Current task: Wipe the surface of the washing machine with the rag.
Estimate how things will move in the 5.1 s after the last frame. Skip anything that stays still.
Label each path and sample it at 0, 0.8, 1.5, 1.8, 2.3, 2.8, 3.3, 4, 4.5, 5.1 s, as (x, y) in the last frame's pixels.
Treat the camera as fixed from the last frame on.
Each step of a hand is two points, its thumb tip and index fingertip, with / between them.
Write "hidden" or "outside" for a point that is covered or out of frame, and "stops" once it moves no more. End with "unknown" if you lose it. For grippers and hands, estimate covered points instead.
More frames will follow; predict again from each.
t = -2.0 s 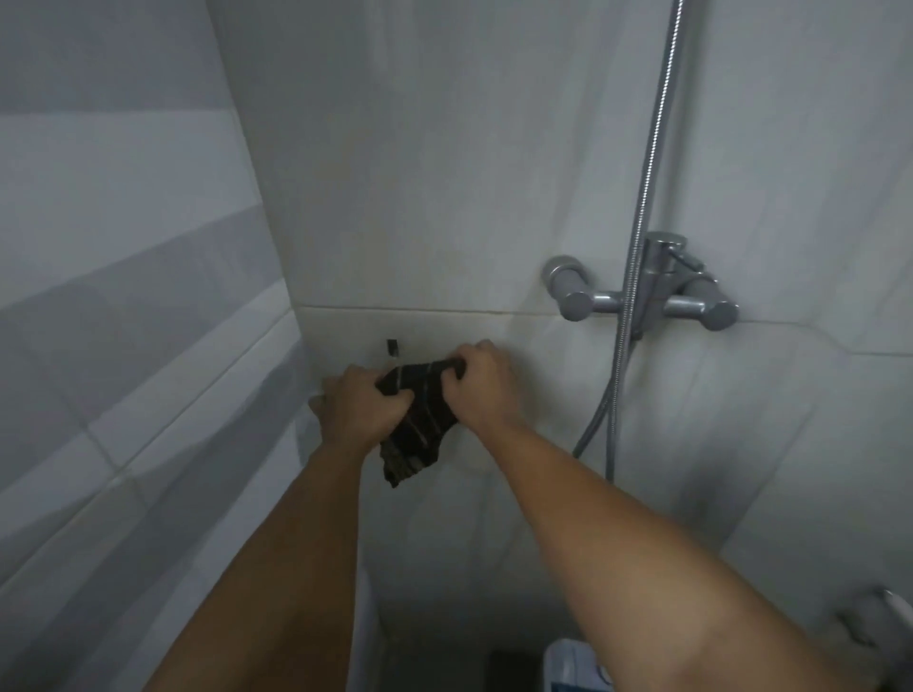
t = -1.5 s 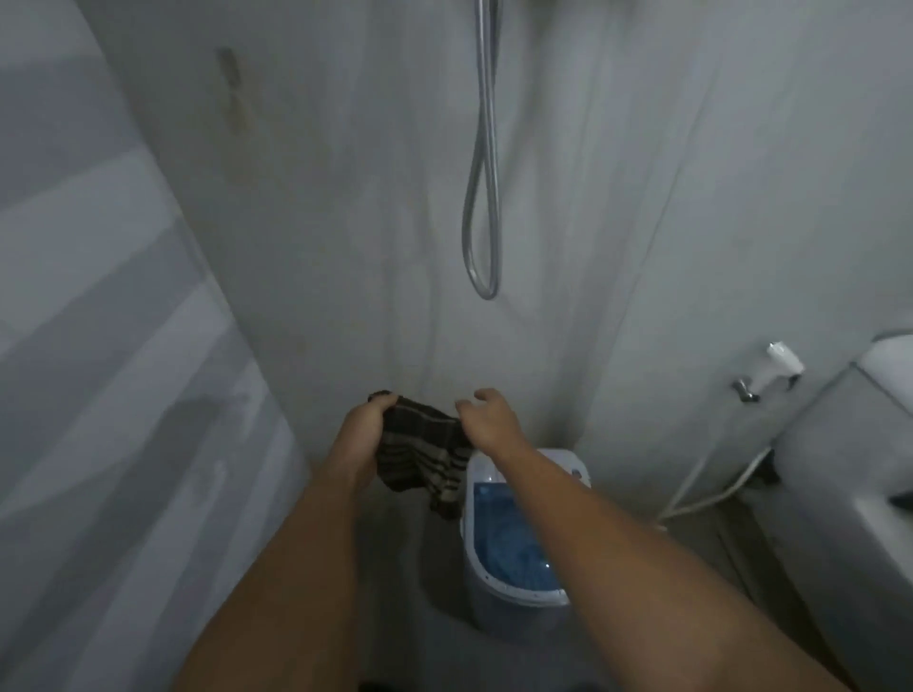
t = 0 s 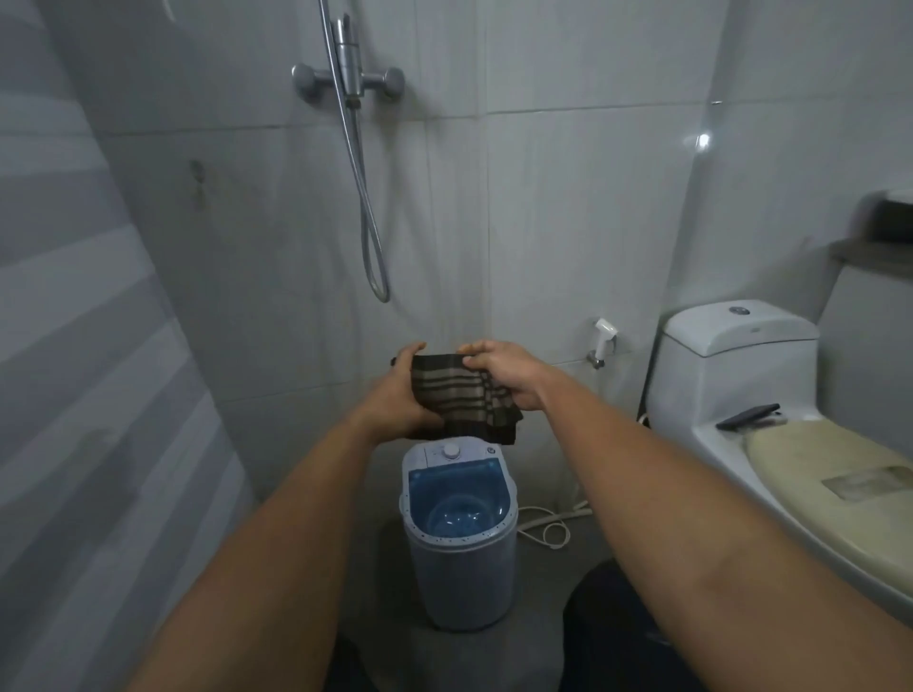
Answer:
dark striped rag: (461, 397) (448, 481) (409, 444) (410, 442) (412, 443) (404, 445) (397, 452) (419, 457) (418, 447) (469, 441)
left hand: (447, 426)/(427, 351) (412, 470)/(406, 460) (392, 510)/(396, 509) (398, 507)/(404, 497) (402, 504)/(406, 504) stops
right hand: (468, 364)/(457, 361) (452, 475)/(444, 485) (407, 458)/(413, 444) (416, 449)/(417, 438) (423, 453)/(419, 440) (418, 451)/(414, 444) (411, 466)/(407, 452) (436, 469)/(431, 455) (435, 451)/(432, 443) (481, 450)/(476, 440)

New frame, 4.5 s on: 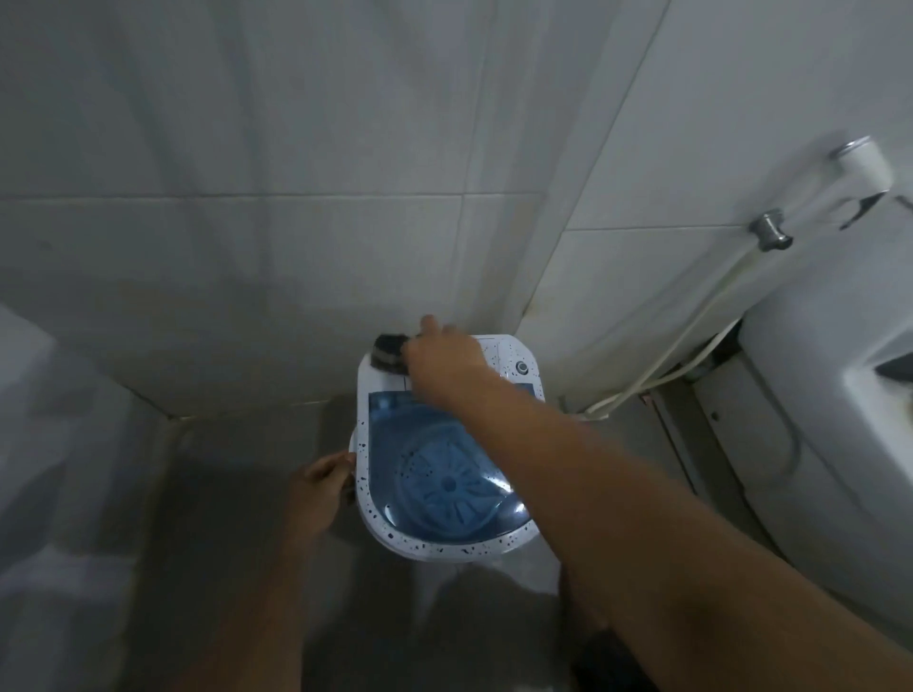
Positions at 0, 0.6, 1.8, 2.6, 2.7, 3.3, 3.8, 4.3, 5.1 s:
dark striped rag: (392, 354) (490, 354) (481, 360) (478, 351) (503, 341) (522, 347) (541, 385) (494, 364) (556, 435)
right hand: (426, 369)/(419, 346) (513, 377)/(501, 351) (496, 396)/(493, 372) (494, 375)/(484, 348) (519, 361)/(514, 341) (528, 353)/(523, 338) (545, 390)/(544, 371) (509, 383)/(497, 359) (554, 463)/(555, 428)

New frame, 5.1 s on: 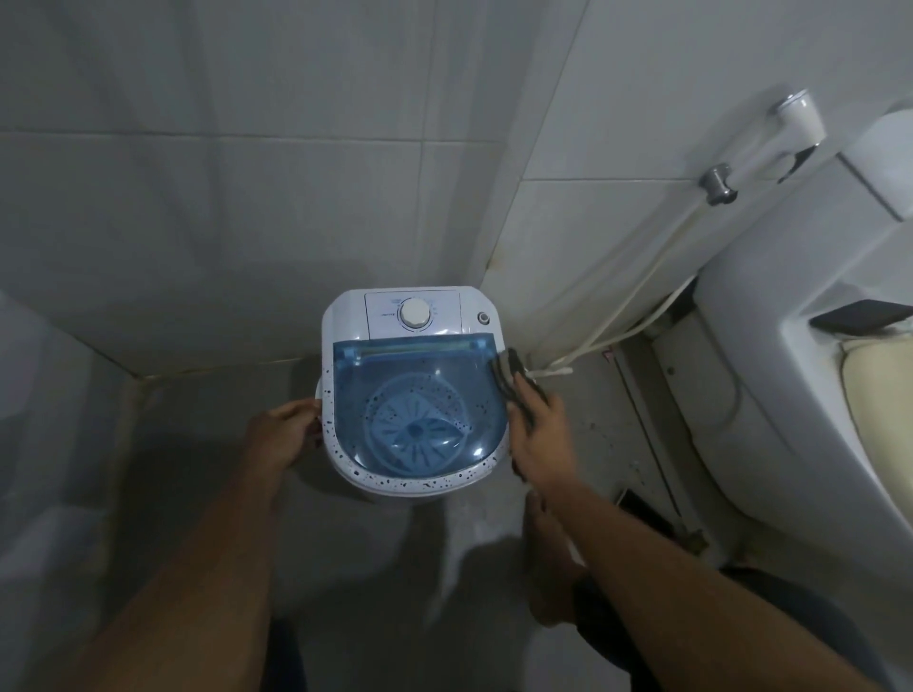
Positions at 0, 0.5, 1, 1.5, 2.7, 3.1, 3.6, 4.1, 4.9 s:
dark striped rag: (512, 380) (519, 402) (477, 476) (380, 488) (321, 330) (327, 406) (337, 420) (322, 391) (420, 375)
right hand: (509, 405)/(512, 373) (510, 419)/(518, 389) (489, 514)/(487, 466) (402, 535)/(380, 487) (347, 339)/(337, 324) (358, 434)/(341, 405) (360, 446)/(348, 416) (352, 415)/(332, 388) (439, 401)/(426, 370)

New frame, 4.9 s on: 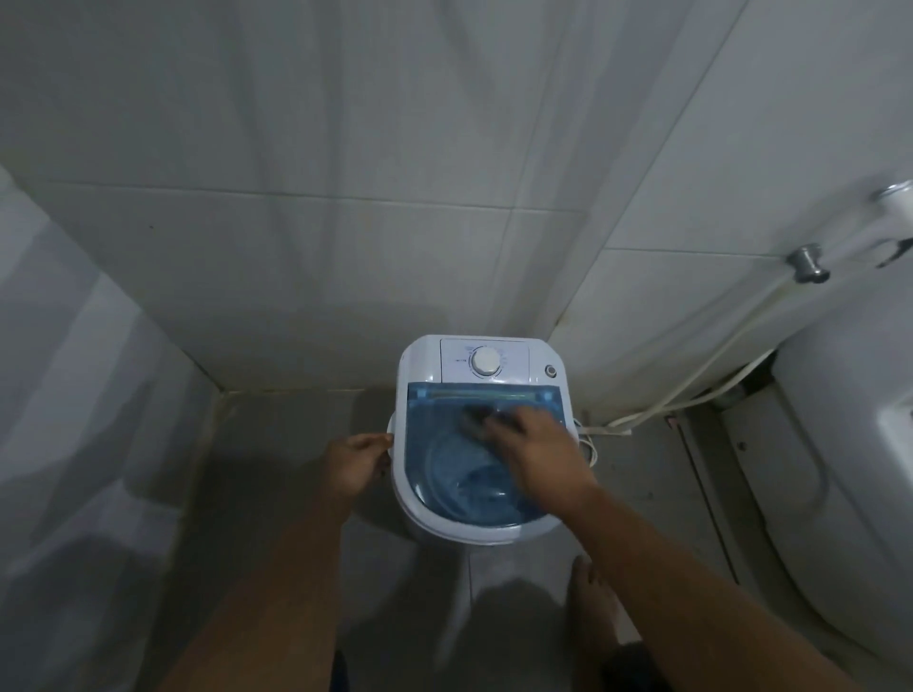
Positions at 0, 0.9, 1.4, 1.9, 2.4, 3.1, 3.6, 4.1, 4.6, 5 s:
dark striped rag: (486, 424) (485, 524) (503, 496) (576, 502) (590, 456) (485, 400) (422, 374) (397, 388) (406, 346) (372, 397)
right hand: (502, 452)/(493, 420) (505, 561)/(486, 519) (508, 540)/(504, 499) (571, 543)/(587, 503) (587, 475)/(595, 450) (501, 439)/(491, 400) (441, 401)/(426, 362) (439, 408)/(403, 389) (434, 377)/(411, 346) (394, 419)/(377, 403)

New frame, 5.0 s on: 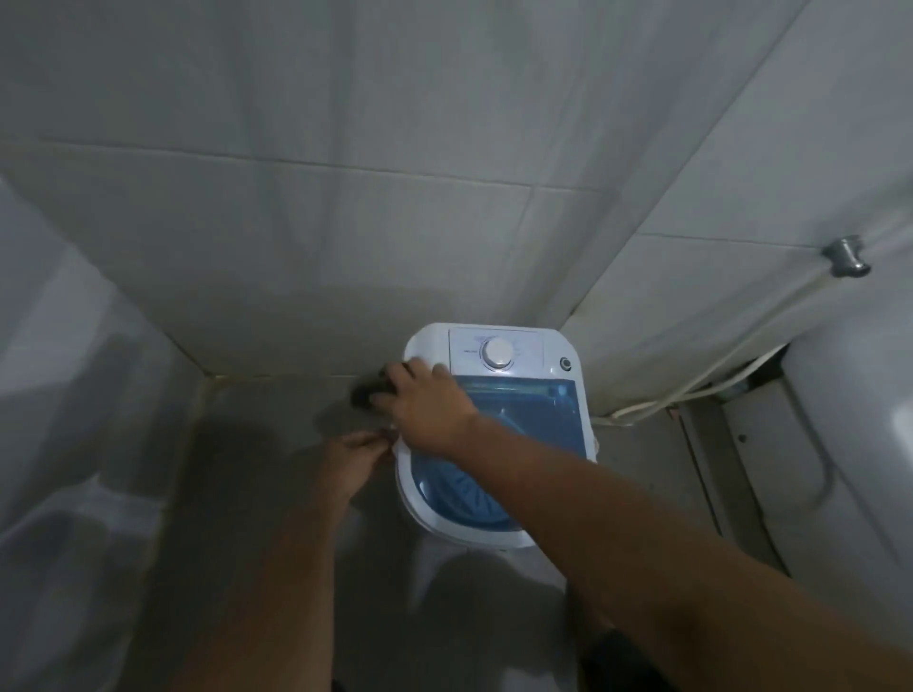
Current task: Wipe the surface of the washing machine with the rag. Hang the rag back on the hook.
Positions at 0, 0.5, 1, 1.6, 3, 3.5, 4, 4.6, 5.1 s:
dark striped rag: (375, 390) (398, 388) (398, 400) (494, 410) hidden hidden hidden hidden hidden
right hand: (399, 414)/(380, 396) (433, 426)/(404, 388) (417, 443)/(399, 400) (498, 452)/(494, 403) unknown

